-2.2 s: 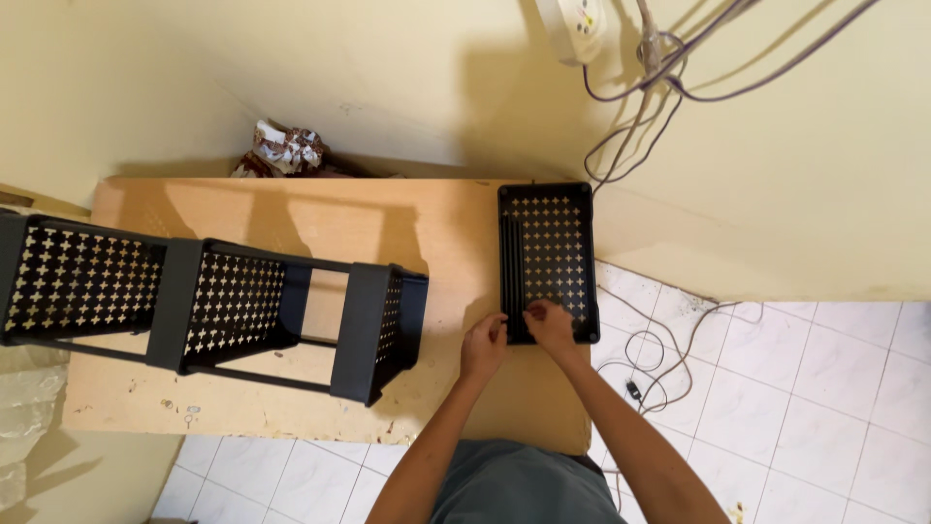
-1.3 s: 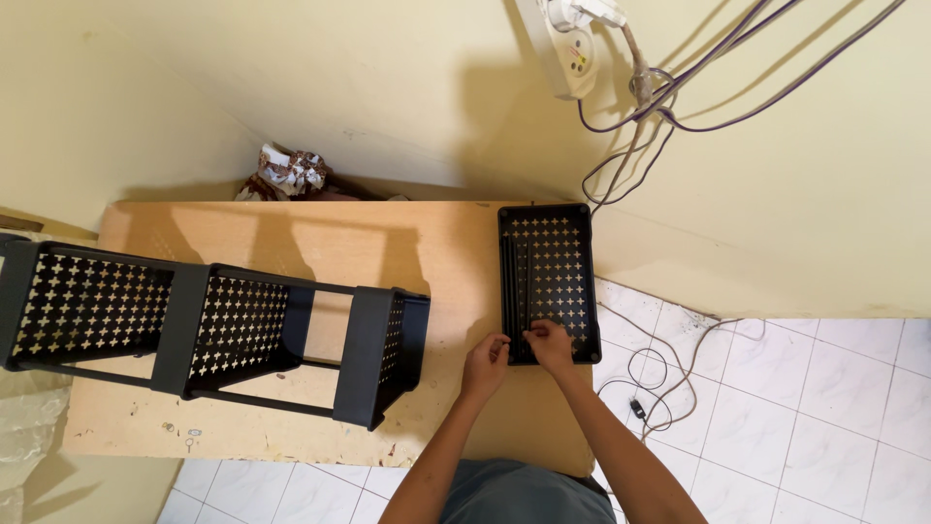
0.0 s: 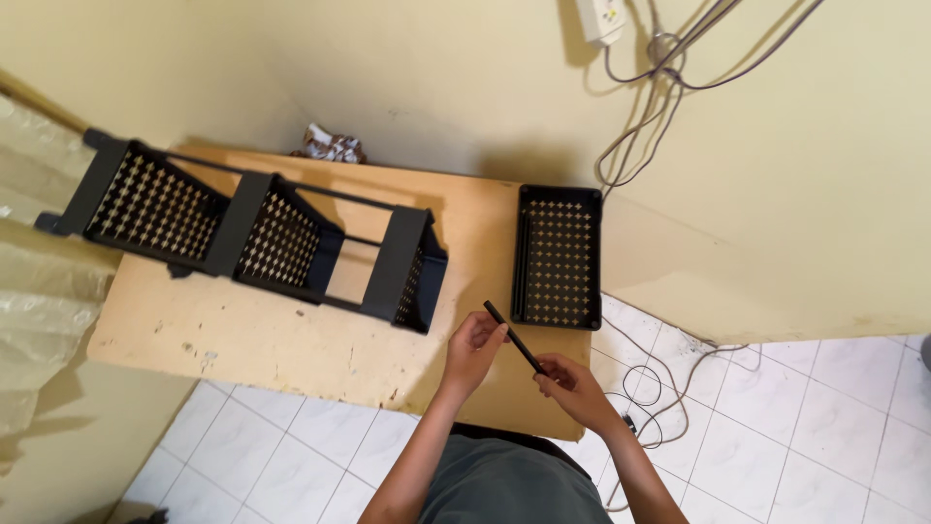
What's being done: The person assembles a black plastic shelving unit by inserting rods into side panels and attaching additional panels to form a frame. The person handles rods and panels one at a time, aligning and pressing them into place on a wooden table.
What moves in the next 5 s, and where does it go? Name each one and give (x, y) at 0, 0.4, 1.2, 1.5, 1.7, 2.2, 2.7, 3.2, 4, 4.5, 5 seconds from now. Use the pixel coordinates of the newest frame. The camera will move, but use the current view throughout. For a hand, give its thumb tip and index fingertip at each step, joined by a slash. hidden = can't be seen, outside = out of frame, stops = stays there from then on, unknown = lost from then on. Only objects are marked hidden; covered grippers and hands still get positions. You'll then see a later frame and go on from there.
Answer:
black three-tier plastic shelving unit: (265, 234) (265, 234) (249, 228) (250, 225) (250, 224) (250, 222) (246, 221) stops
black rod: (527, 354) (514, 361) (478, 341) (475, 342) (481, 335) (479, 333) (482, 330) (475, 324) (472, 328) (476, 330) (489, 330)
left hand: (503, 328)/(500, 324) (491, 354)/(485, 351) (362, 293)/(355, 277) (367, 291)/(360, 282) (368, 288)/(360, 284) stops
right hand: (538, 380)/(530, 365) (516, 368)/(506, 352) (451, 334)/(447, 316) (449, 332)/(444, 316) (453, 332)/(448, 314) (450, 331)/(442, 313) (455, 324)/(446, 308) (446, 313)/(435, 315) (478, 347)/(475, 314) (486, 342)/(471, 317) (495, 333)/(485, 322)

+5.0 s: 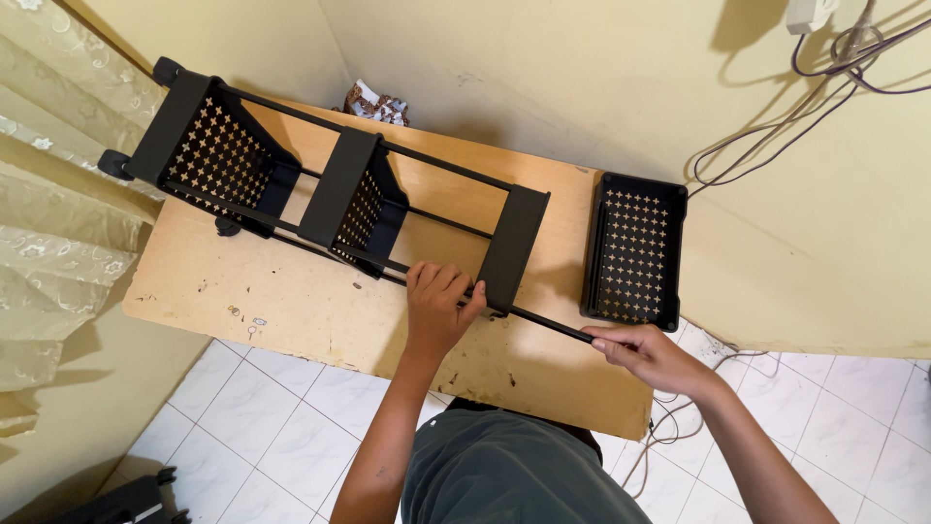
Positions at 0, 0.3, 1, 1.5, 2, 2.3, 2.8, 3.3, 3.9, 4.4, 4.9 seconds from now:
black three-tier plastic shelving unit: (349, 199) (354, 199) (353, 187) (337, 157) (333, 176) (336, 174) (357, 165) (432, 213) (538, 277) (575, 287) (560, 296)
black rod: (589, 339) (590, 336) (594, 309) (587, 270) (588, 264) (589, 265) (589, 320) (605, 453) outside outside outside
left hand: (481, 282)/(467, 288) (495, 294)/(466, 290) (501, 291)/(459, 269) (483, 259)/(443, 249) (484, 263)/(447, 262) (486, 262)/(450, 261) (486, 281)/(462, 269) (521, 379)/(513, 363) (597, 462)/(596, 442) (606, 452)/(602, 434) (661, 418)/(662, 399)
right hand: (598, 344)/(582, 330) (597, 342)/(579, 330) (576, 318)/(580, 303) (555, 271)/(565, 267) (550, 264)/(560, 263) (550, 266)/(563, 267) (547, 310)/(566, 317) (564, 428)/(578, 435) (628, 514)/(637, 521) (641, 513)/(667, 516) (638, 506)/(659, 510)

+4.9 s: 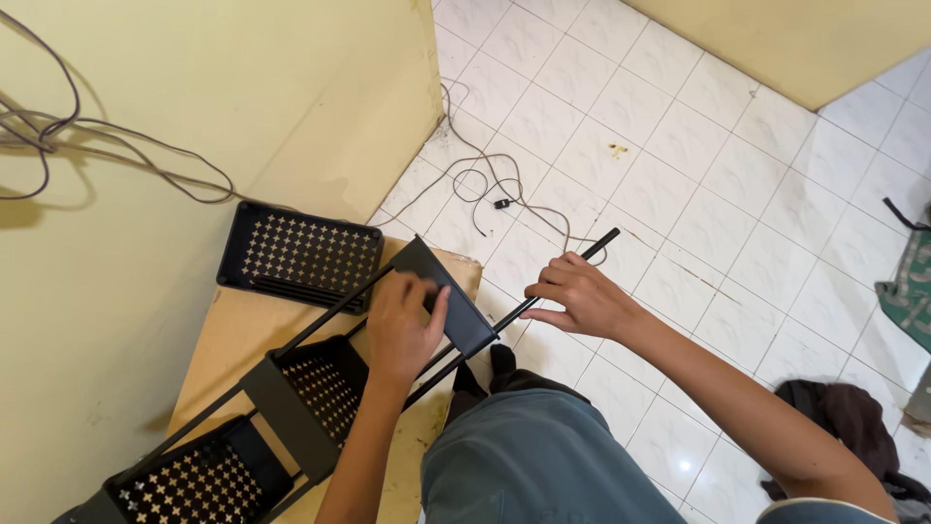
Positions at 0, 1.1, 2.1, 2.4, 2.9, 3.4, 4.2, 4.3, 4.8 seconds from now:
black three-tier plastic shelving unit: (305, 406) (342, 362) (314, 374) (311, 377) (306, 391) (309, 404) (321, 467) (319, 482) outside
black rod: (556, 279) (584, 273) (572, 294) (574, 295) (572, 293) (574, 303) (556, 297) (549, 299) (513, 312)
left hand: (446, 290)/(429, 286) (476, 267)/(448, 224) (455, 265)/(434, 231) (454, 267)/(435, 232) (448, 267)/(431, 235) (441, 265)/(422, 249) (411, 296)/(392, 290) (403, 305)/(384, 298) (367, 346)/(348, 342)
right hand: (524, 320)/(531, 298) (546, 311)/(559, 286) (532, 318)/(574, 321) (532, 321)/(564, 314) (539, 331)/(547, 312) (536, 337)/(554, 324) (522, 342)/(549, 333) (516, 343)/(544, 333) (487, 361)/(512, 346)

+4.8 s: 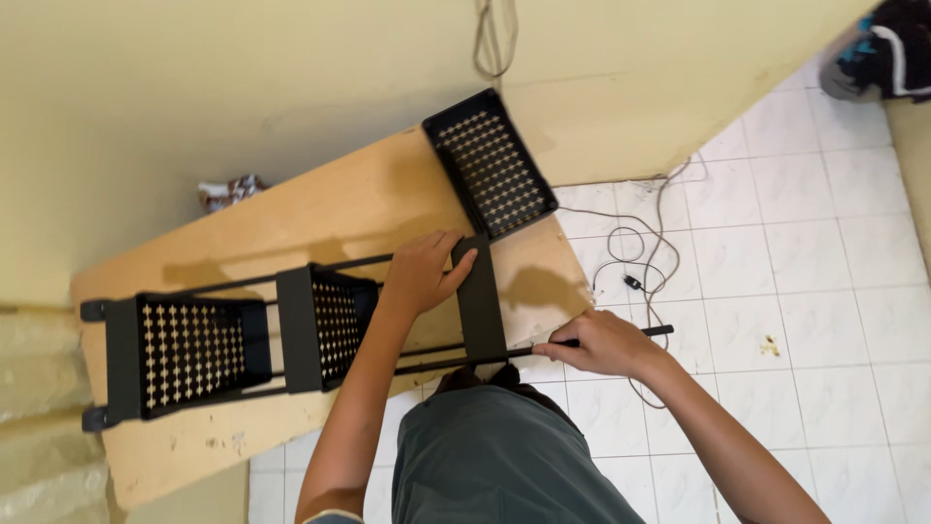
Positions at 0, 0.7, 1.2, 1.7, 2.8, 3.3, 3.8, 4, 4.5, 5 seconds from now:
black three-tier plastic shelving unit: (313, 327) (297, 332) (296, 327) (290, 330) (266, 351) (216, 367) (182, 373) stops
black rod: (589, 342) (571, 326) (572, 325) (571, 325) (548, 303) (492, 305) (461, 313) stops
left hand: (471, 254)/(458, 238) (444, 245)/(433, 237) (446, 243)/(433, 233) (439, 238)/(426, 236) (401, 230)/(394, 243) (346, 237)/(343, 249) (307, 244)/(307, 254) stops
right hand: (537, 353)/(559, 363) (517, 330)/(553, 353) (558, 348)/(544, 318) (577, 327)/(530, 324) (529, 324)/(523, 304) (493, 315)/(481, 298) (457, 320)/(457, 313) (449, 321)/(458, 334) (463, 337)/(458, 310) (466, 328)/(459, 311)

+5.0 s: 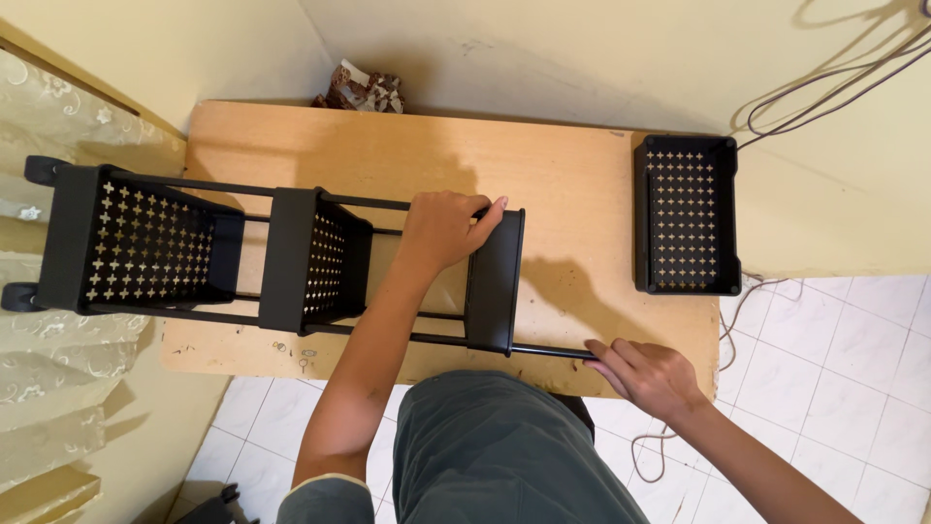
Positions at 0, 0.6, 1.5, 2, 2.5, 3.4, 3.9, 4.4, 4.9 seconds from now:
black rod: (595, 355) (593, 357) (616, 369) (606, 367) (604, 370) (598, 363) (595, 364) (611, 363) (594, 356)
left hand: (504, 202)/(482, 216) (495, 195)/(479, 215) (493, 193)/(476, 212) (491, 193)/(475, 209) (487, 193)/(471, 212) (482, 188)/(461, 222) (481, 188)/(463, 222) (481, 185)/(458, 214) (494, 192)/(488, 193)
right hand: (592, 365)/(595, 346) (582, 360)/(605, 376) (565, 363)/(573, 340) (567, 358)/(556, 343) (556, 352)/(551, 369) (590, 367)/(596, 352) (585, 359)/(583, 371) (596, 353)/(598, 354) (652, 353)/(644, 352)

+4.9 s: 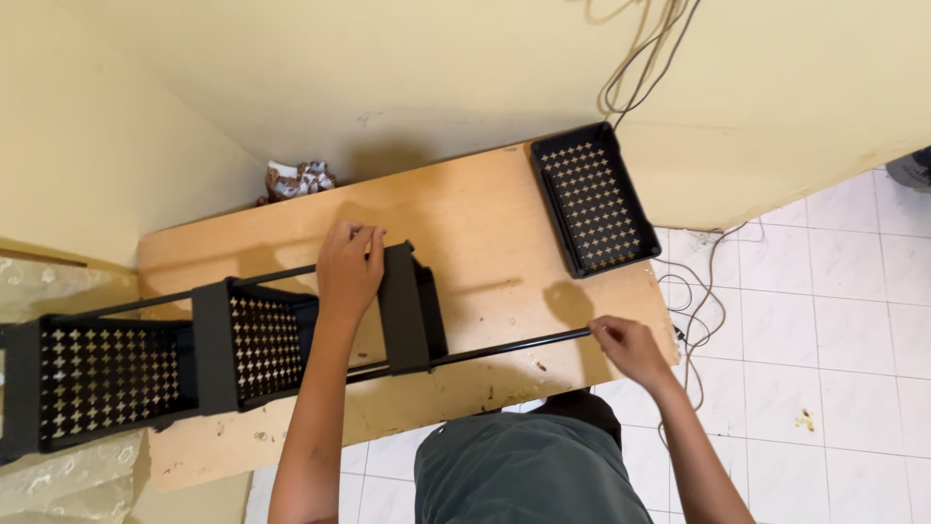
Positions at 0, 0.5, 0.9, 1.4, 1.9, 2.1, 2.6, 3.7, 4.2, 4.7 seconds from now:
black rod: (515, 345) (508, 362) stops
black rod: hidden hidden hidden (562, 221) (570, 219) (581, 219) (603, 258) (717, 293) (691, 293) (694, 244)
left hand: (382, 228)/(380, 231) (617, 380)/(613, 377) (613, 309)/(612, 310) (573, 268)/(565, 263) (561, 281)/(561, 280) (560, 284)/(560, 285) (594, 277)/(582, 268) (647, 337)/(645, 325) (684, 360)/(679, 348) (687, 320)/(674, 298)
right hand: (593, 327)/(590, 328) (618, 322)/(612, 327) (611, 287)/(605, 288) (564, 249)/(574, 244) (567, 249)/(576, 242) (574, 247)/(580, 240) (611, 285)/(601, 277) (773, 278)/(764, 259) (702, 305)/(693, 283) (689, 287)/(681, 263)

